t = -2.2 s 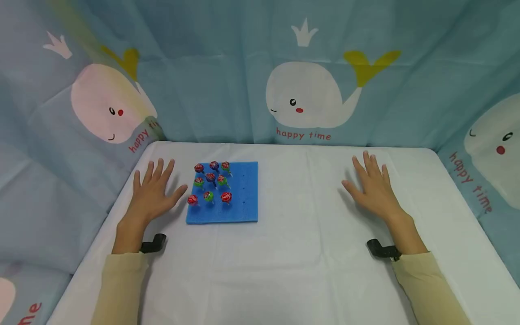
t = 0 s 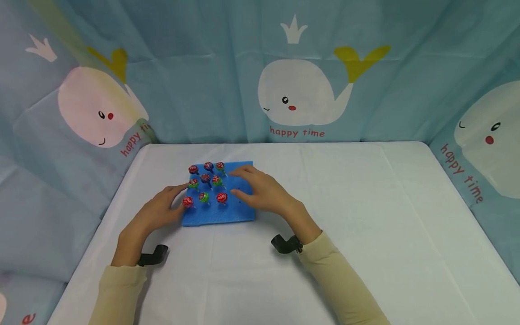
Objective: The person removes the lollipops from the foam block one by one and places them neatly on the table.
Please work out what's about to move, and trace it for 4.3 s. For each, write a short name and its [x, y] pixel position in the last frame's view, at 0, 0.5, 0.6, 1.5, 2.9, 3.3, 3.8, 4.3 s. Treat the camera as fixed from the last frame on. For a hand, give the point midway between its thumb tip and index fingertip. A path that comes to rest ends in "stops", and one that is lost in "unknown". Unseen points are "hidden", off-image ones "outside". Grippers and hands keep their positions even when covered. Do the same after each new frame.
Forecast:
red lollipop: [222, 198] [222, 198] [222, 198] [222, 198] [226, 189] [231, 185] [247, 183] [258, 182]
right hand: [224, 186] [218, 190] [219, 192] [214, 199] [217, 192] [223, 187] [239, 185] [252, 184]

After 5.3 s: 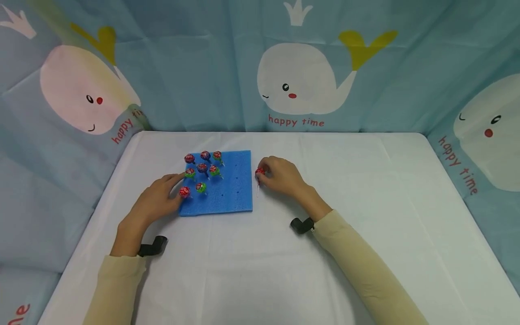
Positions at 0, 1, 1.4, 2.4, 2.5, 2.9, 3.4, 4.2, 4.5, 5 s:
green lollipop: [214, 172] [214, 172] [214, 172] [214, 172] [214, 172] [214, 172] [213, 170] [225, 162] [244, 157] [263, 160]
right hand: [253, 173] [247, 169] [241, 167] [211, 171] [208, 172] [204, 172] [204, 173] [217, 162] [236, 157] [259, 159]

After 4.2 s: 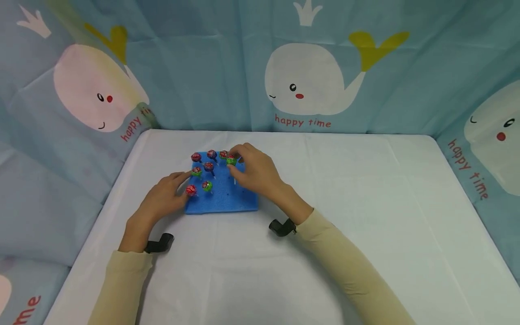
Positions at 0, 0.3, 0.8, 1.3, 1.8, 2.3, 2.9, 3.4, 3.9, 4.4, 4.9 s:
green lollipop: [232, 162] [250, 157] [269, 160] [275, 166] [277, 168] [276, 171] [284, 172] stops
right hand: [223, 162] [242, 157] [265, 159] [269, 165] [270, 168] [269, 171] [268, 167] [264, 166] [254, 167] [232, 175] [213, 186]

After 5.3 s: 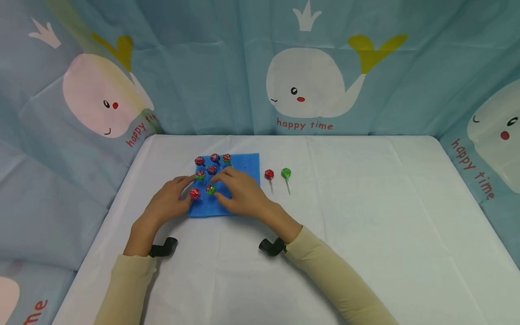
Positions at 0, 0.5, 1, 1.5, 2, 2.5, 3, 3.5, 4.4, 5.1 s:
green lollipop: [210, 190] [211, 191] [210, 191] [213, 187] [219, 182] [234, 173] [248, 167] [266, 161] [279, 163] [277, 168]
right hand: [206, 191] [203, 194] [202, 193] [203, 189] [211, 183] [227, 175] [241, 167] [259, 162] [272, 163] [270, 169]

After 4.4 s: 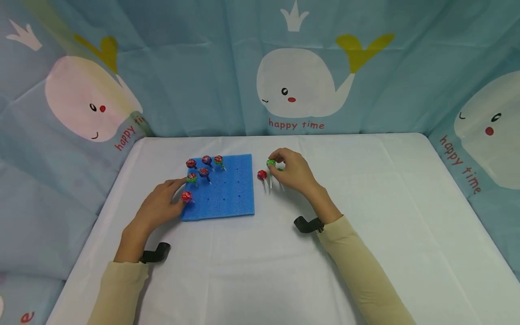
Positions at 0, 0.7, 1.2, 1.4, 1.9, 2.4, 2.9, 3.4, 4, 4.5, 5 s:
right hand: [264, 164] [263, 170] [263, 171] [263, 172] [263, 168] [260, 164] [250, 168] [234, 169] [212, 180] [196, 189] [182, 197]

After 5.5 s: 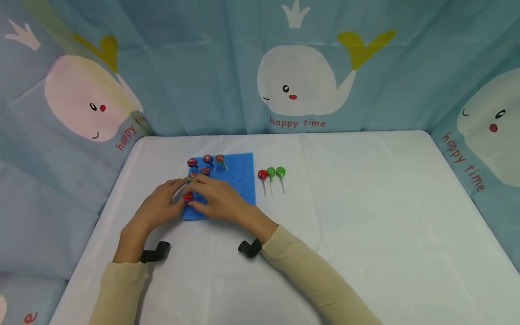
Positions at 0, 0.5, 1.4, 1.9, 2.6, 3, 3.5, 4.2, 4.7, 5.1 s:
pink lollipop: [188, 197] [188, 196] [195, 189] [223, 179] [266, 162] [282, 160] [288, 165] [288, 168] stops
right hand: [179, 202] [178, 199] [187, 191] [215, 182] [260, 164] [276, 161] [282, 165] [284, 169] stops

